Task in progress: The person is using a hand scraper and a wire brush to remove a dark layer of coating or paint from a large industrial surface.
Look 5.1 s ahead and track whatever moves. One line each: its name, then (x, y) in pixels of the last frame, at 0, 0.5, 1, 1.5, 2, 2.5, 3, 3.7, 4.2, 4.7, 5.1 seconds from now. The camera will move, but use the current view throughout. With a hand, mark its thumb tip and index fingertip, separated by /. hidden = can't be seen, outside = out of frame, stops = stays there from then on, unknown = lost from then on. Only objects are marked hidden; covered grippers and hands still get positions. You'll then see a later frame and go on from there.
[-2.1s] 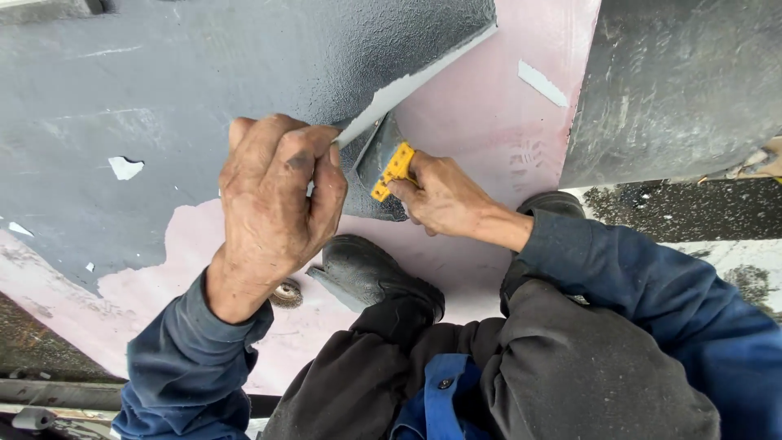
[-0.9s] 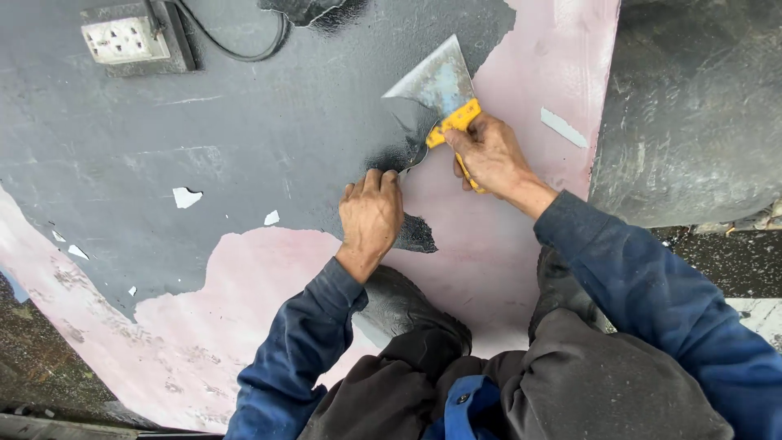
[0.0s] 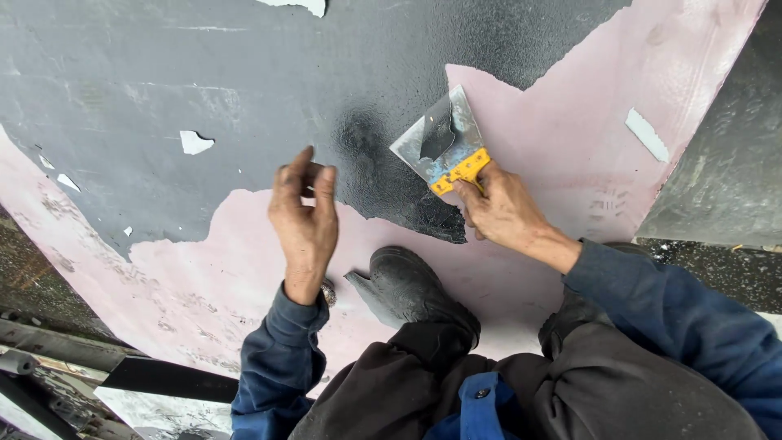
yellow-handled scraper: (455, 165) (490, 117) (509, 267) (469, 249) (455, 233) (434, 220) (388, 197) (353, 60) (538, 170) (579, 157) (590, 125)
large pale-backed coating piece: hidden hidden (424, 217) (424, 217) (428, 211) (403, 195) (358, 172) (101, 138) outside stops
left hand: (329, 169)/(307, 144) (376, 175)/(339, 145) (407, 214)/(375, 179) (433, 232)/(396, 187) (441, 262)/(416, 203) (410, 238)/(415, 222) (328, 218)/(306, 203) (3, 246)/(32, 210) (377, 172)/(399, 169) (428, 201)/(429, 209) (556, 117)/(564, 148)
right hand: (457, 181)/(462, 186) (497, 145)/(504, 140) (509, 285)/(523, 289) (472, 262)/(485, 260) (446, 247)/(454, 247) (430, 232)/(439, 235) (383, 207)/(394, 210) (350, 74)/(370, 93) (533, 164)/(533, 173) (578, 167)/(573, 179) (578, 149)/(571, 162)

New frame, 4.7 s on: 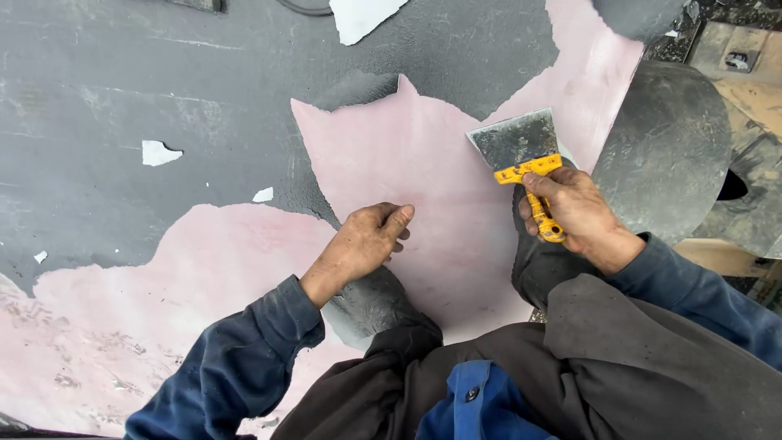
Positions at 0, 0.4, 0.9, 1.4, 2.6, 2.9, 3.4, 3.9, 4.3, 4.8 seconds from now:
yellow-handled scraper: (527, 166) (529, 145) (517, 136) (517, 123) (516, 105) (512, 93) (512, 77) (511, 63) (566, 55) outside
wide dark grey coating sheet: (458, 61) (458, 61) (458, 61) (458, 61) (471, 50) (469, 45) (466, 40) (463, 29) (458, 17) (464, 9)
left hand: (412, 199)/(406, 212) (505, 138)/(509, 165) (486, 117)/(493, 139) (478, 111)/(483, 130) (483, 94)/(491, 67) (478, 95)/(491, 64) (478, 88)/(491, 56) (481, 73)/(497, 40) (488, 58)/(498, 32) (481, 49)/(489, 28)
right hand: (527, 174)/(522, 185) (524, 161)/(518, 173) (512, 143)/(506, 153) (512, 131)/(504, 144) (511, 115)/(505, 126) (505, 104)/(501, 113) (495, 86)/(490, 97) (495, 73)/(490, 81) (561, 57)/(547, 70) (571, 11)/(553, 33)

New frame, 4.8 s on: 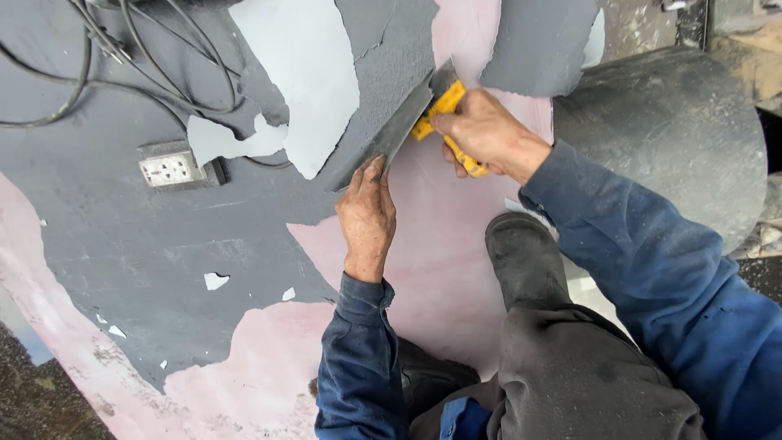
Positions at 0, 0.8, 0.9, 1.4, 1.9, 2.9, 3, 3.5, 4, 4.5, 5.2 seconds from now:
yellow-handled scraper: (440, 110) (420, 175) (414, 171) (398, 173) (386, 164) (371, 183) (376, 189) (390, 193) (392, 185) (370, 151) (369, 159)
wide dark grey coating sheet: (389, 122) (392, 128) (389, 126) (376, 116) (374, 105) (385, 122) (383, 122) (391, 130) (393, 127) (394, 100) (384, 99)
left hand: (381, 171)/(380, 157) (387, 184)/(374, 163) (386, 190)/(365, 158) (352, 174)/(353, 159) (335, 150)/(339, 133) (350, 177)/(338, 180) (358, 183)/(376, 187) (371, 175)/(381, 183) (374, 167)/(384, 175) (354, 148)/(371, 143) (352, 146)/(370, 150)
right hand: (440, 125)/(440, 138) (418, 183)/(419, 185) (409, 183)/(412, 184) (393, 181)/(397, 187) (380, 173)/(382, 175) (370, 150)/(374, 148) (382, 150)/(386, 156) (381, 175)/(385, 173) (387, 165)/(393, 165) (375, 126)/(377, 125) (371, 123)/(375, 139)

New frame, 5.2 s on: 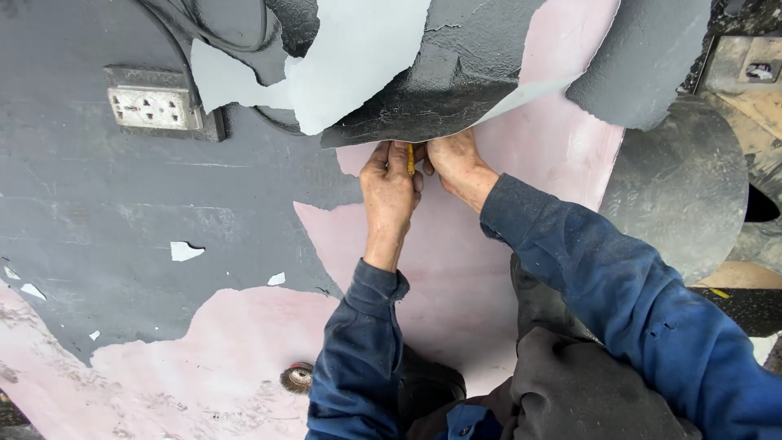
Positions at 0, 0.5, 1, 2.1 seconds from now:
yellow-handled scraper: (411, 155) (491, 183) (497, 148) (501, 34)
wide dark grey coating sheet: (446, 92) (440, 139) (434, 113) (411, 83)
left hand: (400, 139)/(417, 147) (487, 162)/(493, 168) (488, 130)/(500, 140) (494, 3)/(510, 17)
right hand: (419, 113)/(416, 133) (499, 125)/(491, 123) (492, 96)/(490, 96) outside

